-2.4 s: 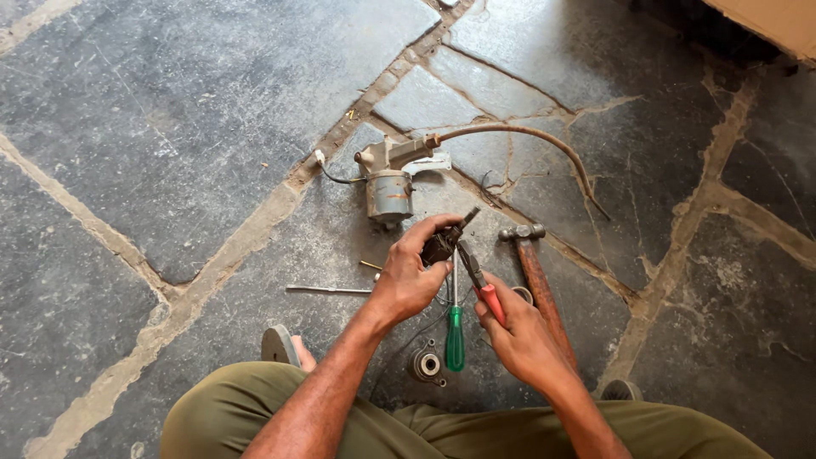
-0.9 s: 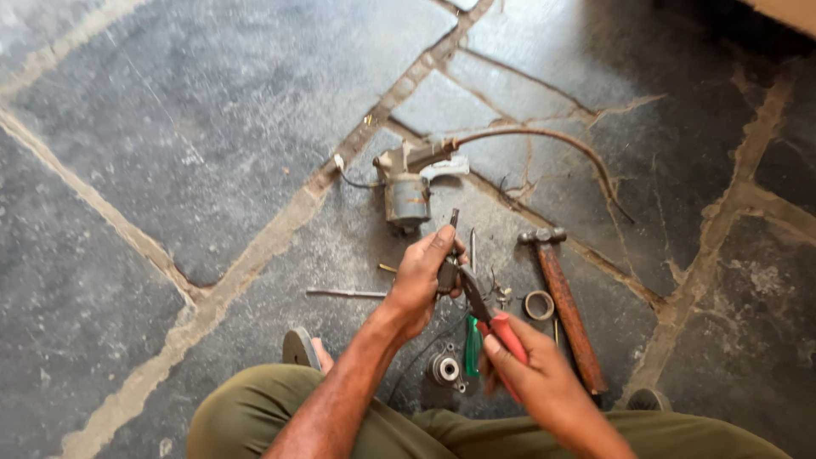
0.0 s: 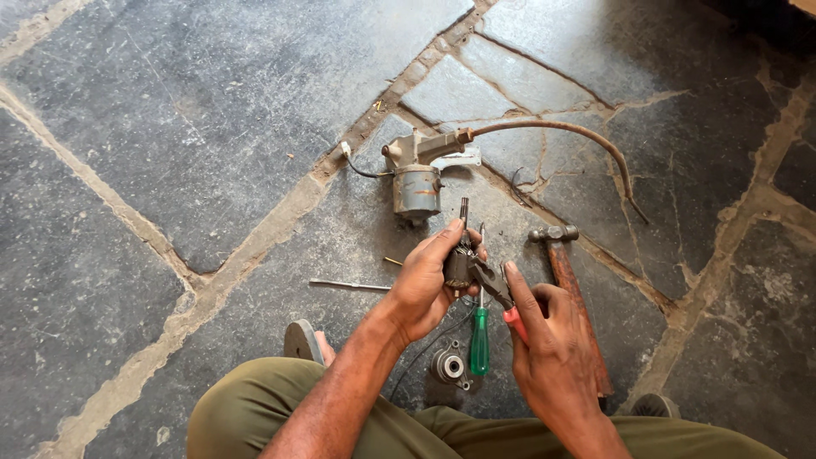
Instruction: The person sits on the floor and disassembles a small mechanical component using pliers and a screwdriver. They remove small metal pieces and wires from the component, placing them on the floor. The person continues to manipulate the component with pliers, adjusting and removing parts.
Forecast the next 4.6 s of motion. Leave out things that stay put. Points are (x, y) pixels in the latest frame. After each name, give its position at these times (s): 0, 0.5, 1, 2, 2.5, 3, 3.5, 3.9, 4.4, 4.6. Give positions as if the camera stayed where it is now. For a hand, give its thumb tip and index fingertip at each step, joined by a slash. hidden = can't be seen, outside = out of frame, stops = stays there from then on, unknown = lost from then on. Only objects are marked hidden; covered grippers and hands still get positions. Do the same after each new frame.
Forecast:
red-handled pliers: (507, 307) (507, 303) (511, 304) (512, 324) (511, 316) (514, 313) (529, 297) (520, 301) (488, 322) (485, 320)
left hand: (454, 222)/(476, 239) (464, 221)/(477, 231) (474, 221)/(485, 237) (472, 228)/(485, 258) (480, 222)/(478, 238) (477, 226)/(479, 245) (427, 206)/(473, 234) (444, 216)/(487, 242) (429, 219)/(483, 229) (429, 219)/(491, 213)
right hand: (513, 321)/(513, 269) (509, 321)/(513, 266) (513, 313)/(523, 263) (505, 337)/(490, 332) (506, 339)/(507, 312) (512, 334)/(519, 297) (519, 313)/(530, 268) (512, 320)/(513, 285) (500, 337)/(464, 324) (496, 337)/(463, 322)

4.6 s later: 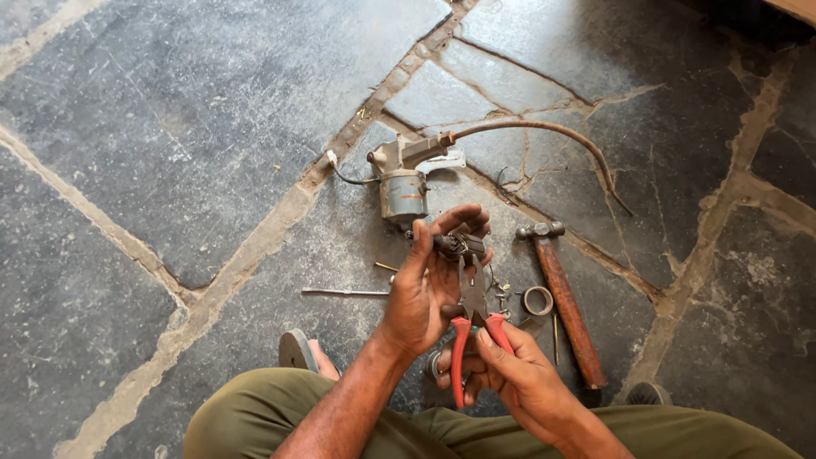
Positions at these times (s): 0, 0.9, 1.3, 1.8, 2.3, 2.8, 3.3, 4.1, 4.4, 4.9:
small motor armature with shaft: (456, 245) (481, 255) (469, 266) (463, 260) (468, 263) (471, 263) (461, 267) stops
red-handled pliers: (477, 319) (519, 313) (522, 317) (525, 287) (524, 280) (520, 290) (508, 312) (535, 277) (522, 283) (545, 267)
left hand: (414, 222)/(475, 213) (462, 273)/(495, 222) (454, 241)/(483, 236) (409, 213)/(483, 226) (406, 213)/(487, 226) (463, 233)/(494, 240) (462, 235)/(494, 248) (444, 231)/(476, 236) (445, 231)/(472, 231) (455, 234)/(458, 227)
right hand: (487, 335)/(455, 323) (521, 331)/(505, 325) (529, 337)/(511, 286) (550, 299)/(532, 256) (535, 284)/(535, 246) (521, 293)/(528, 266) (502, 316)/(493, 346) (529, 288)/(533, 266) (527, 294)/(533, 243) (525, 275)/(513, 277)

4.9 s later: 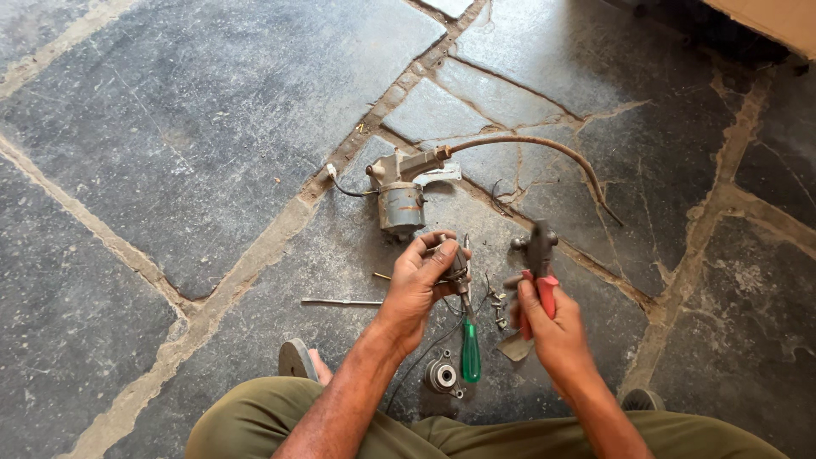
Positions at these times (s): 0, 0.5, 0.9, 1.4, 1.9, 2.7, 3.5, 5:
small motor armature with shaft: (456, 272) (462, 274) (486, 274) (491, 292) (488, 276) (486, 272) (453, 285) (451, 249)
red-handled pliers: (538, 277) (525, 285) (543, 282) (546, 281) (543, 281) (545, 280) (493, 305) (494, 316)
left hand: (450, 245)/(453, 238) (467, 256)/(457, 243) (490, 299)/(497, 247) (492, 321)/(504, 254) (484, 295)/(494, 241) (476, 274)/(482, 236) (468, 312)/(452, 267) (433, 238)/(446, 247)
right hand: (519, 284)/(507, 286) (492, 308)/(491, 304) (490, 313)/(498, 296) (494, 315)/(504, 289) (493, 320)/(501, 301) (506, 310)/(505, 297) (483, 334)/(510, 313) (465, 349)/(480, 294)

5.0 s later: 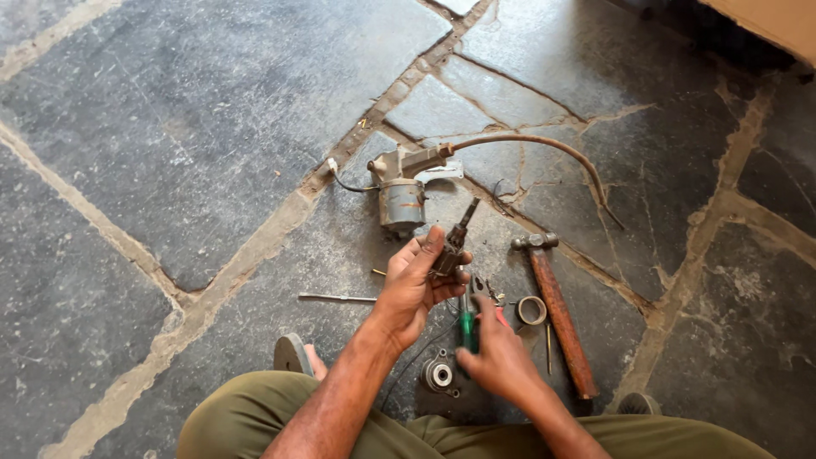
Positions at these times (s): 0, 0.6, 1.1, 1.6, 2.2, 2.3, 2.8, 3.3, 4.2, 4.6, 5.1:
small motor armature with shaft: (451, 247) (441, 289) (426, 294) (423, 294) (425, 289) (425, 290) (413, 283) (419, 288) (424, 294) stops
green-handled screwdriver: (467, 314) (570, 312) (514, 340) (506, 339) (501, 334) (505, 332) (495, 336) (533, 325) (503, 338) (504, 338) (490, 341)
left hand: (434, 235)/(447, 245) (459, 302)/(445, 268) (436, 310)/(419, 282) (432, 303)/(420, 283) (434, 303)/(421, 281) (434, 304)/(422, 283) (420, 288)/(408, 273) (431, 306)/(409, 272) (432, 312)/(416, 285) (425, 309)/(418, 286) (437, 308)/(423, 282)
right hand: (463, 349)/(478, 294) (571, 343)/(574, 294) (519, 396)/(508, 354) (509, 396)/(488, 343) (504, 384)/(487, 338) (503, 373)/(487, 332) (488, 351)/(475, 337) (518, 347)/(521, 314) (498, 376)/(492, 341) (505, 380)/(489, 337) (483, 348)/(471, 329)

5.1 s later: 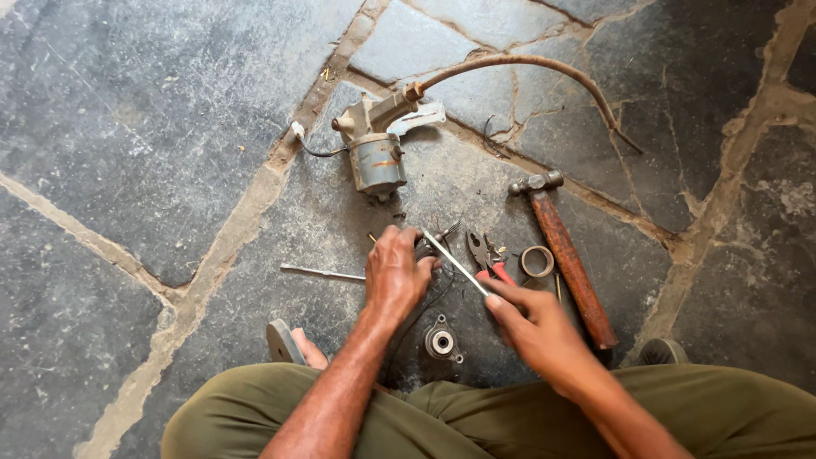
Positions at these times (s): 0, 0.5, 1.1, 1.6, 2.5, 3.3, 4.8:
small motor armature with shaft: (425, 247) (428, 249) (486, 261) (488, 263) (497, 267) (498, 261) (480, 250)
green-handled screwdriver: (490, 297) (514, 276) (527, 284) stops
left hand: (438, 263)/(420, 237) (444, 264)/(425, 236) (513, 290)/(484, 249) (514, 294)/(489, 249) (486, 279)/(513, 244) (497, 286)/(512, 240) (505, 282)/(487, 233)
right hand: (488, 301)/(475, 281) (515, 289)/(528, 277) (506, 297)/(509, 269) (507, 301)/(509, 273) (500, 302)/(509, 274) (501, 299)/(508, 279) (511, 258)/(504, 250)

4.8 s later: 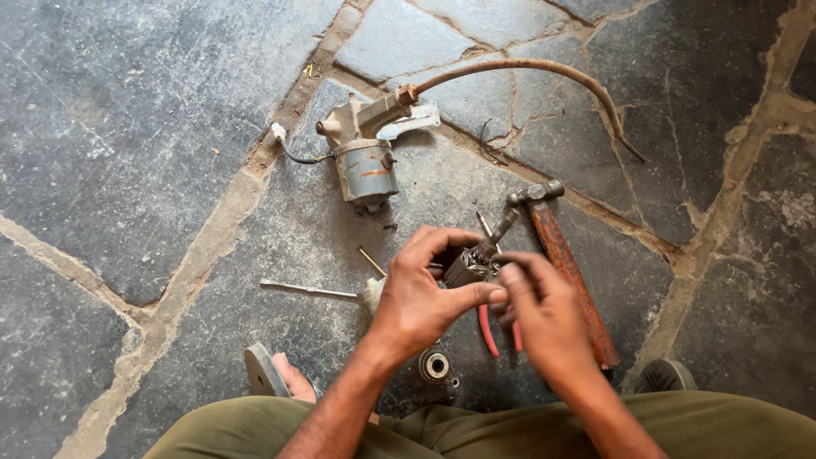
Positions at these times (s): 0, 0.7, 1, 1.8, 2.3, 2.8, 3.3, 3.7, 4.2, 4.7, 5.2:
small motor armature with shaft: (474, 261) (484, 271) (485, 268) (477, 263) (479, 259) (476, 260) (472, 261) (429, 244) (418, 254) (416, 259) (418, 260)
green-handled screwdriver: (487, 229) (487, 229) (487, 229) (487, 229) (487, 229) (487, 229) (487, 229) (515, 277) (517, 282) (507, 332) (506, 335)
left hand: (501, 299)/(482, 245) (505, 299)/(485, 228) (503, 295)/(484, 233) (490, 286)/(473, 245) (489, 282)/(473, 239) (479, 280)/(463, 240) (488, 285)/(473, 250) (442, 261)/(420, 232) (430, 267)/(409, 238) (423, 272)/(405, 248) (421, 273)/(408, 249)
right hand: (507, 270)/(498, 260) (549, 254)/(528, 240) (551, 256)/(534, 237) (541, 260)/(525, 236) (548, 257)/(534, 231) (543, 259)/(533, 234) (536, 252)/(528, 229) (499, 280)/(520, 269) (504, 299)/(516, 274) (495, 351)/(494, 302) (497, 348)/(498, 313)

